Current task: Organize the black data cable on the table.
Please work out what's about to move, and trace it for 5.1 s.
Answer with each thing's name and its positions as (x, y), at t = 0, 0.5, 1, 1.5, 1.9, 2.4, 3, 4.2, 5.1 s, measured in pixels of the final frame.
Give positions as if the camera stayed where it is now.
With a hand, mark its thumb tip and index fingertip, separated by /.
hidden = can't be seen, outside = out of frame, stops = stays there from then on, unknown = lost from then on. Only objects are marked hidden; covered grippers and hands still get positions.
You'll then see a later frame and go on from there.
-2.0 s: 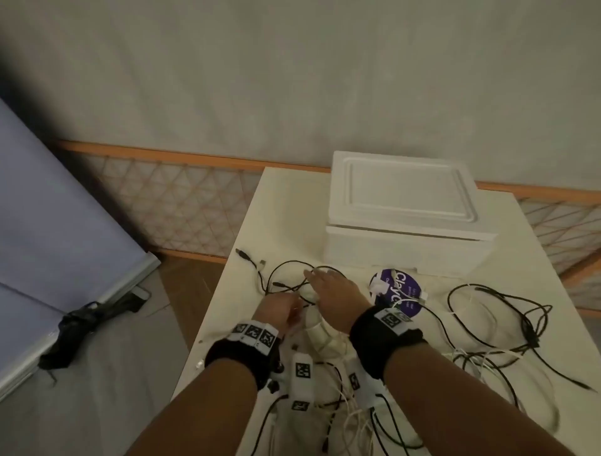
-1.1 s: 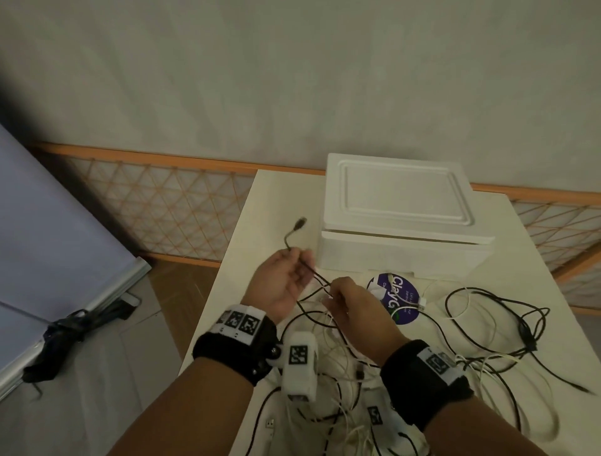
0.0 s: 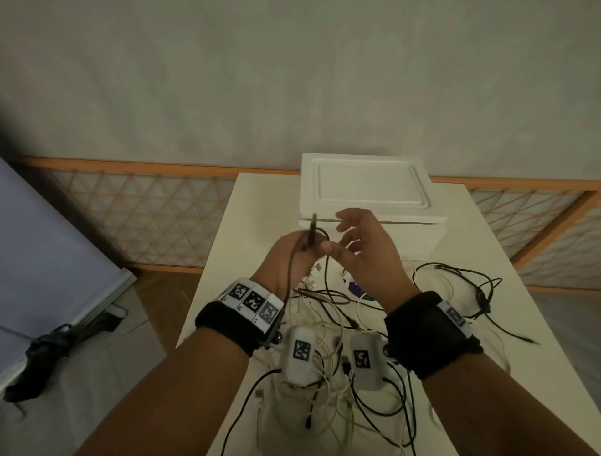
bunch of black data cables: (315, 246) (310, 245) (292, 279) (304, 264) (291, 291) (302, 328) (273, 345) (274, 321) (297, 281)
left hand: (333, 242)/(329, 249) (324, 228)/(324, 230) (285, 245)/(300, 241) (302, 250)/(316, 253) (252, 269)/(257, 274) (187, 313)/(190, 320) (246, 309)/(254, 304) (223, 285)/(216, 296) (303, 266)/(304, 264)
right hand: (324, 241)/(335, 217) (321, 269)/(314, 258) (412, 272)/(406, 263) (311, 269)/(301, 273) (333, 297)/(326, 299) (414, 323)/(408, 325) (295, 321)/(292, 302) (327, 309)/(331, 310) (295, 265)/(306, 255)

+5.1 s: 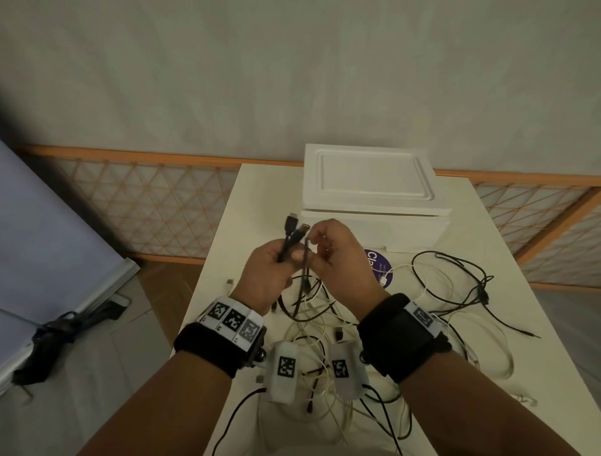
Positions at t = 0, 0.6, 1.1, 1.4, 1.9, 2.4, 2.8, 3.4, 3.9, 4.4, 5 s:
bunch of black data cables: (299, 268) (272, 268) (279, 282) (260, 300) (259, 342) (282, 295) (288, 276) (299, 260) (332, 267) (325, 268) (316, 278)
left hand: (305, 254)/(306, 252) (273, 239)/(270, 239) (265, 245)/(267, 259) (171, 283)/(168, 291) (241, 300)/(248, 299) (273, 258)/(276, 260) (251, 223)/(260, 232) (314, 222)/(313, 222) (339, 243)/(338, 237) (323, 221)/(325, 220) (319, 229)/(324, 232)
right hand: (297, 253)/(308, 242) (328, 262)/(321, 258) (284, 302)/(282, 278) (331, 280)/(353, 296) (297, 273)/(291, 273) (286, 252)/(290, 257) (316, 283)/(320, 289) (306, 223)/(316, 206) (344, 198)/(344, 203) (332, 268)/(327, 269) (318, 278)/(316, 278)

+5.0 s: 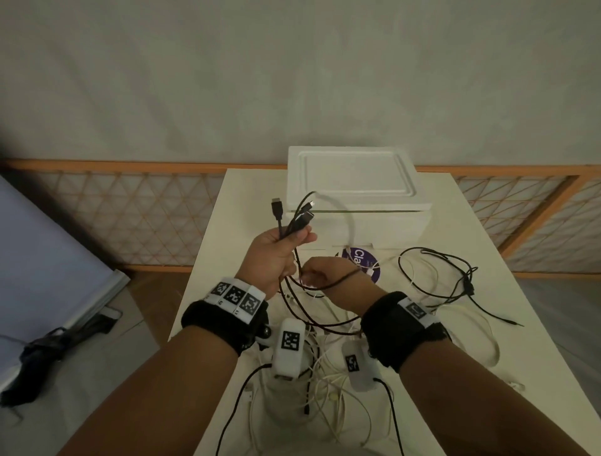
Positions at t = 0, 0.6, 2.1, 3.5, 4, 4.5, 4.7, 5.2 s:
bunch of black data cables: (300, 277) (277, 327) (294, 325) (282, 343) (301, 340) (293, 322) (306, 332) (308, 331)
left hand: (301, 229)/(306, 232) (225, 256)/(229, 281) (292, 297)/(300, 298) (245, 303)/(251, 312) (262, 278)/(276, 288) (196, 286)/(213, 295) (237, 268)/(233, 282) (247, 278)/(253, 286)
right hand: (303, 278)/(302, 278) (420, 249)/(410, 244) (287, 319)/(283, 311) (286, 266)/(280, 262) (299, 252)/(309, 261) (334, 272)/(334, 277) (339, 259)/(346, 264) (364, 253)/(368, 260)

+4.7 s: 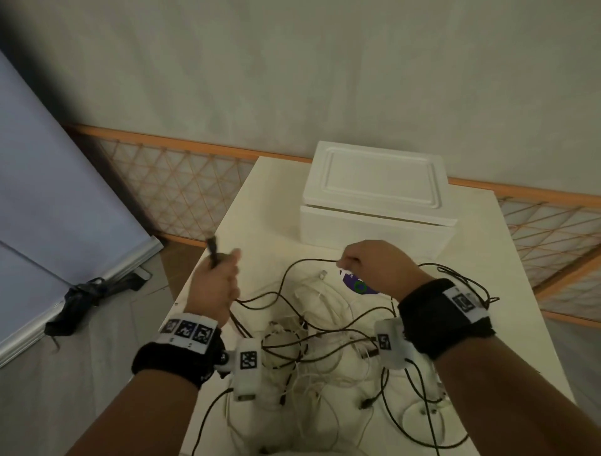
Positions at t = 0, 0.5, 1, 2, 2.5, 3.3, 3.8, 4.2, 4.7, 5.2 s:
bunch of black data cables: (291, 324) (295, 324) (309, 304) (326, 335) (283, 291) (285, 286) (316, 323) (296, 299) (332, 379) (329, 374)
left hand: (238, 250)/(231, 262) (247, 261)/(252, 271) (319, 262)/(322, 275) (301, 260)/(285, 255) (237, 217)/(246, 244) (193, 249)/(194, 261) (187, 287)/(189, 300) (265, 254)/(271, 277) (241, 306)/(259, 316) (275, 291)/(279, 309)
right hand: (338, 259)/(346, 266) (366, 258)/(370, 266) (316, 263)/(316, 265) (438, 265)/(436, 269) (299, 308)/(291, 294) (342, 293)/(357, 294) (441, 342)/(450, 324) (316, 320)/(315, 311) (393, 339)/(408, 361) (369, 344)/(372, 341)

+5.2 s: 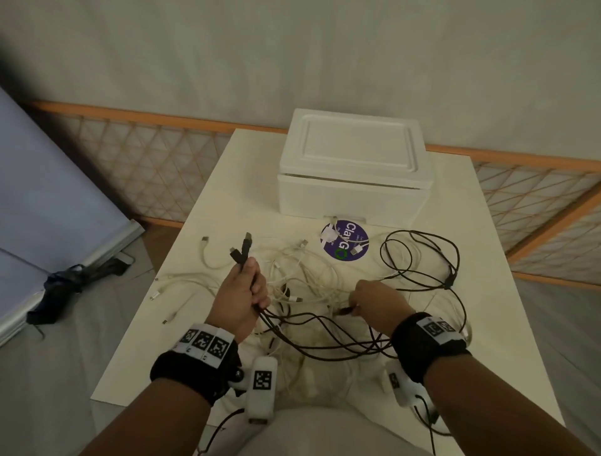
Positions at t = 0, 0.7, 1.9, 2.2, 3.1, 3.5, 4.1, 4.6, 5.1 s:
bunch of black data cables: (310, 334) (301, 272) (271, 251) (276, 239) (275, 241) (279, 240) (279, 233) (281, 238) (298, 235)
left hand: (254, 258)/(258, 274) (286, 218)/(295, 230) (263, 176)/(264, 180) (263, 172)/(258, 157) (260, 153)/(256, 181) (270, 167)/(258, 165) (284, 181)/(290, 189) (293, 194)/(292, 173) (283, 196)/(283, 196)
right hand: (349, 305)/(352, 302) (288, 213)/(294, 194) (276, 236)/(280, 216) (304, 228)/(307, 228) (305, 248)/(305, 247) (340, 216)/(336, 217) (285, 218)/(291, 215) (295, 232)/(297, 234) (289, 242)/(298, 241)

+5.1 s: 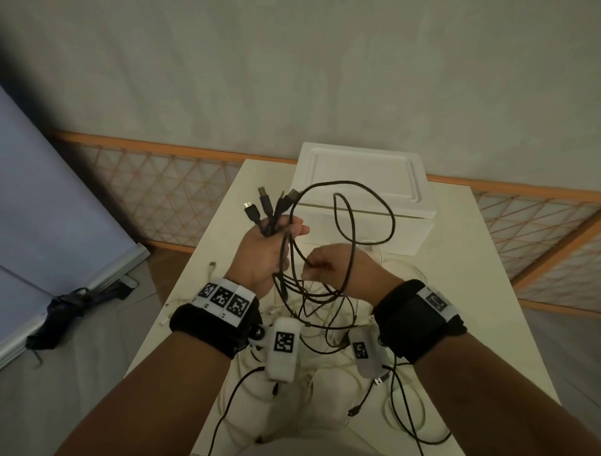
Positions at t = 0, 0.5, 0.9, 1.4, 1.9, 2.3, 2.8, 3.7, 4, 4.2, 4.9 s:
bunch of black data cables: (310, 263) (317, 274) (303, 268) (298, 269) (307, 284) (299, 306) (264, 279) (243, 274) (277, 254) (282, 244) (270, 207)
left hand: (296, 226)/(297, 226) (314, 251)/(316, 244) (290, 221)/(291, 215) (275, 222)/(276, 220) (310, 267)/(308, 271) (258, 269)/(248, 261) (243, 189)/(246, 229) (99, 200)/(108, 237) (302, 246)/(287, 234) (299, 259)/(292, 237) (182, 176)/(167, 194)
right hand: (301, 270)/(309, 269) (315, 208)/(318, 206) (317, 293)/(317, 283) (323, 265)/(320, 269) (307, 245)/(308, 254) (391, 229)/(390, 230) (240, 290)/(249, 255) (333, 267)/(344, 270) (294, 237)/(295, 238) (292, 231)/(298, 235) (371, 235)/(383, 252)

